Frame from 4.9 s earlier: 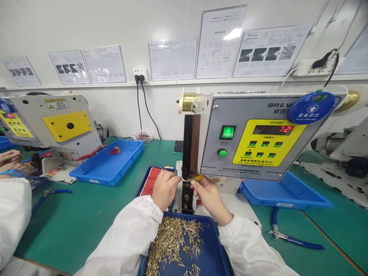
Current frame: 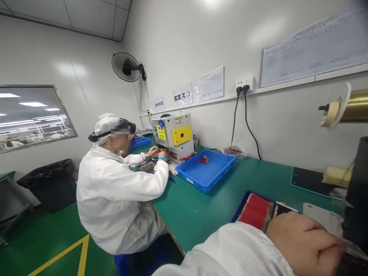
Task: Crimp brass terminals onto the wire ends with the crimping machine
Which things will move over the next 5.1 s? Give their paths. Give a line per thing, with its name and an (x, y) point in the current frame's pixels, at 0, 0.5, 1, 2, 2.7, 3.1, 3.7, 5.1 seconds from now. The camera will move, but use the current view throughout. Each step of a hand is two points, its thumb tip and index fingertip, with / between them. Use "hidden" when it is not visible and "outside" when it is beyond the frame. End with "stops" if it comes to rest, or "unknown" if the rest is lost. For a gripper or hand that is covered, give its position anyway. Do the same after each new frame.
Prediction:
short red wire: hidden hidden hidden hidden hidden hidden (302, 212) (317, 236)
small brass terminal: hidden hidden hidden hidden hidden hidden outside (333, 275)
left hand: (335, 244)/(339, 241) (337, 238)/(346, 243) (340, 240)/(348, 246) (291, 214)/(293, 216) (255, 199)/(255, 204) (254, 201)/(257, 207) (301, 213)/(310, 214) (319, 237)/(321, 243)

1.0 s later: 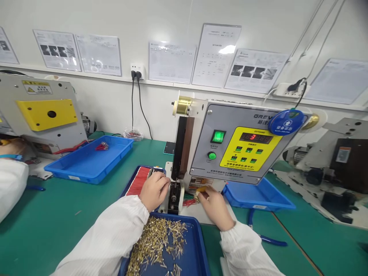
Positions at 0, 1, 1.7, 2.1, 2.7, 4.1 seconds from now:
short red wire: hidden hidden hidden hidden (158, 173) (163, 184)
small brass terminal: hidden hidden hidden hidden (168, 228) (161, 205)
left hand: (167, 182)/(170, 183) (154, 177)/(156, 177) (139, 175)/(140, 178) (138, 177)/(140, 181) (158, 174)/(162, 172) (163, 184)/(164, 187)
right hand: (200, 191)/(200, 195) (170, 243)/(174, 239) (175, 225)/(179, 232) (176, 229)/(177, 235) (173, 227)/(171, 232) (165, 204)/(166, 208)

